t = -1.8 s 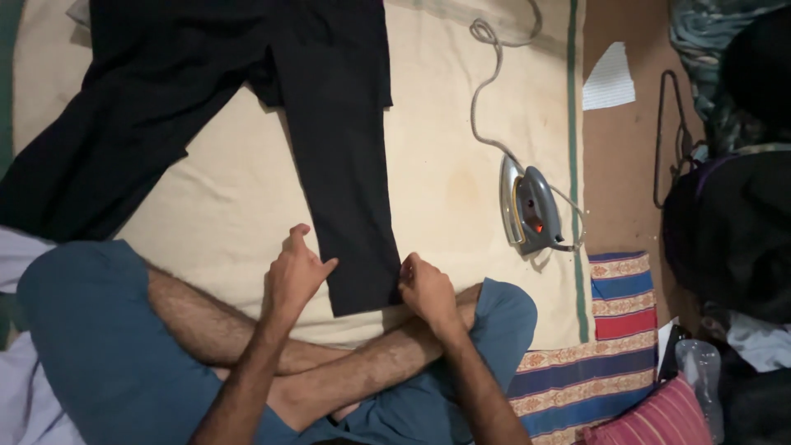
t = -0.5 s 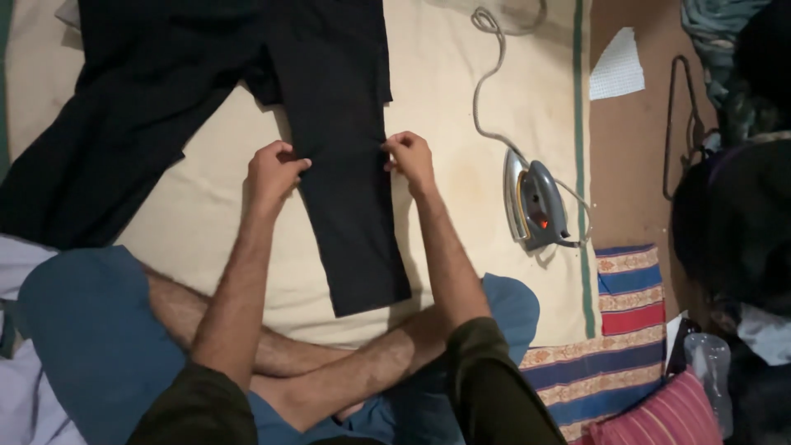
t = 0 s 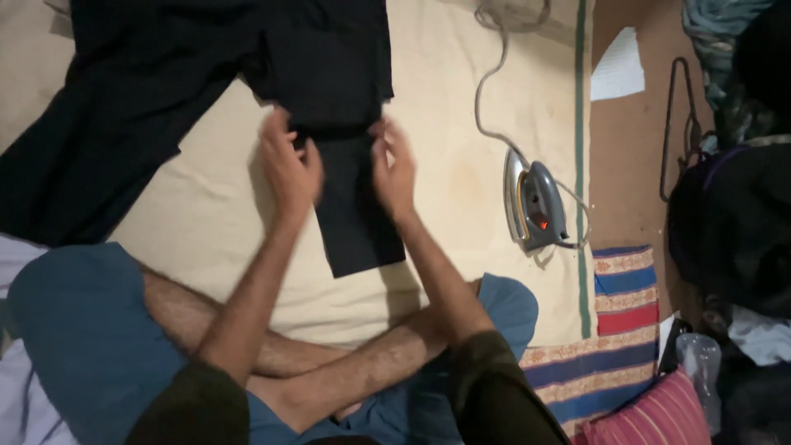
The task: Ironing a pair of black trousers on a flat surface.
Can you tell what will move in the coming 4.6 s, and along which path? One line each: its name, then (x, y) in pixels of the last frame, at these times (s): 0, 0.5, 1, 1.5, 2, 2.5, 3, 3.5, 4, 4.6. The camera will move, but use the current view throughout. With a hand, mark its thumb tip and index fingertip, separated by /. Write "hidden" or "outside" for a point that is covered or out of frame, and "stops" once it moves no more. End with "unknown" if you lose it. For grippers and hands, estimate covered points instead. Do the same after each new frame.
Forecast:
grey corded clothes iron: (535, 204) (535, 204) (535, 204) (524, 204) (389, 192) (351, 157) (367, 165) (365, 201) (335, 169) (318, 177)
left hand: (314, 147)/(293, 119) (355, 201)/(335, 158) (378, 223)/(366, 178) (394, 245)/(383, 199) (330, 191)/(321, 161) (321, 188)/(318, 160) (320, 186)/(316, 159) (319, 189)/(315, 160) (308, 182)/(303, 158) (298, 178)/(296, 153)
right hand: (385, 142)/(389, 124) (358, 186)/(370, 150) (467, 177)/(481, 141) (535, 187)/(547, 168) (399, 182)/(401, 151) (352, 142)/(360, 111) (367, 146)/(379, 117) (364, 181)/(373, 158) (332, 152)/(343, 128) (312, 157)/(322, 132)

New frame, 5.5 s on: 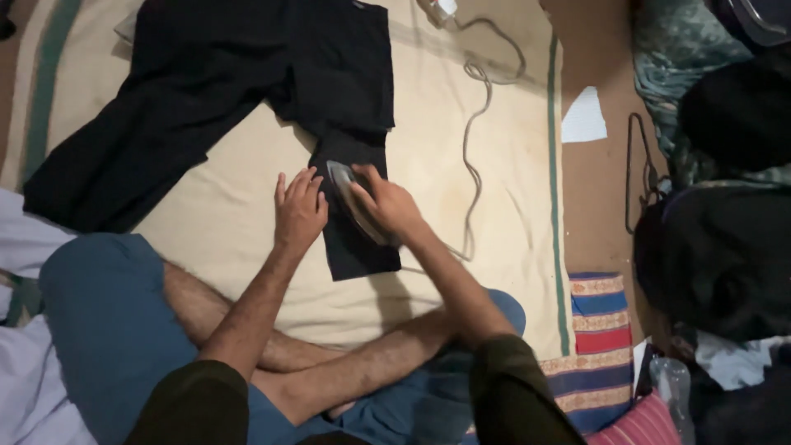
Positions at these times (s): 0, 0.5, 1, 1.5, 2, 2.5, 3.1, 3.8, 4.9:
grey corded clothes iron: (360, 204) (357, 179) (384, 227) (361, 208) (367, 247) (384, 208) (410, 231) (475, 226) (444, 200)
left hand: (322, 196)/(319, 179) (314, 199)/(313, 175) (322, 200)/(322, 179) (315, 195)/(312, 171) (322, 206)/(327, 186) (321, 205)/(324, 186) (331, 200)/(306, 186) (361, 219)/(347, 213) (328, 412)/(331, 397)
right hand: (356, 187)/(360, 169) (347, 155)/(367, 158) (377, 237)/(391, 223) (349, 199)/(370, 196) (362, 261)/(376, 245) (374, 193)/(392, 201) (406, 236)/(415, 223) (471, 204)/(484, 212) (440, 170)/(454, 175)

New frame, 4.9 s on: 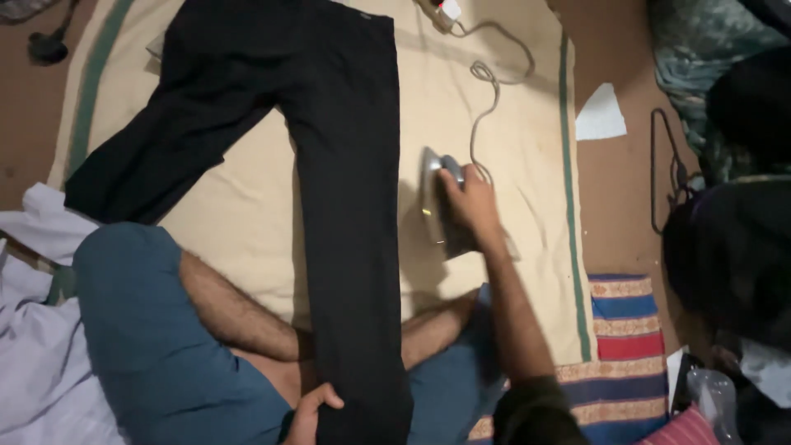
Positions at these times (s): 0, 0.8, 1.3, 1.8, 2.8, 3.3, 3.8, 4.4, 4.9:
black trousers: (294, 105) (292, 97) (290, 92) (288, 95) (285, 94) (286, 88) (289, 88) (289, 83) (294, 102)
grey corded clothes iron: (447, 201) (356, 132) (359, 202) (343, 196) (323, 180) (324, 112) (330, 50) (331, 124) (328, 59)
right hand: (441, 172)/(458, 177) (352, 101)/(372, 111) (353, 184)/(372, 191) (334, 174)/(354, 182) (315, 154)/(336, 162) (319, 77)/(338, 96) (325, 6)/(345, 32) (325, 96)/(343, 113) (324, 21)/(341, 42)

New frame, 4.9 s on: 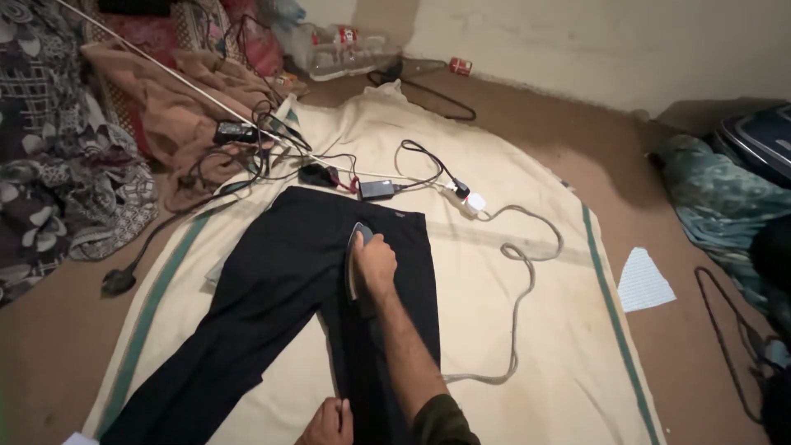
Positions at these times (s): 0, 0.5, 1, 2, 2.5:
grey corded clothes iron: (362, 262) (369, 334) (363, 254) (392, 270) (424, 344)
left hand: (345, 403)/(340, 405) (346, 386)/(341, 393) (344, 400)/(339, 402) (351, 385)/(344, 392) (347, 382)/(339, 383)
right hand: (358, 233)/(374, 245) (365, 308)/(382, 318) (356, 228)/(373, 238) (389, 247)/(407, 255) (421, 320)/(438, 329)

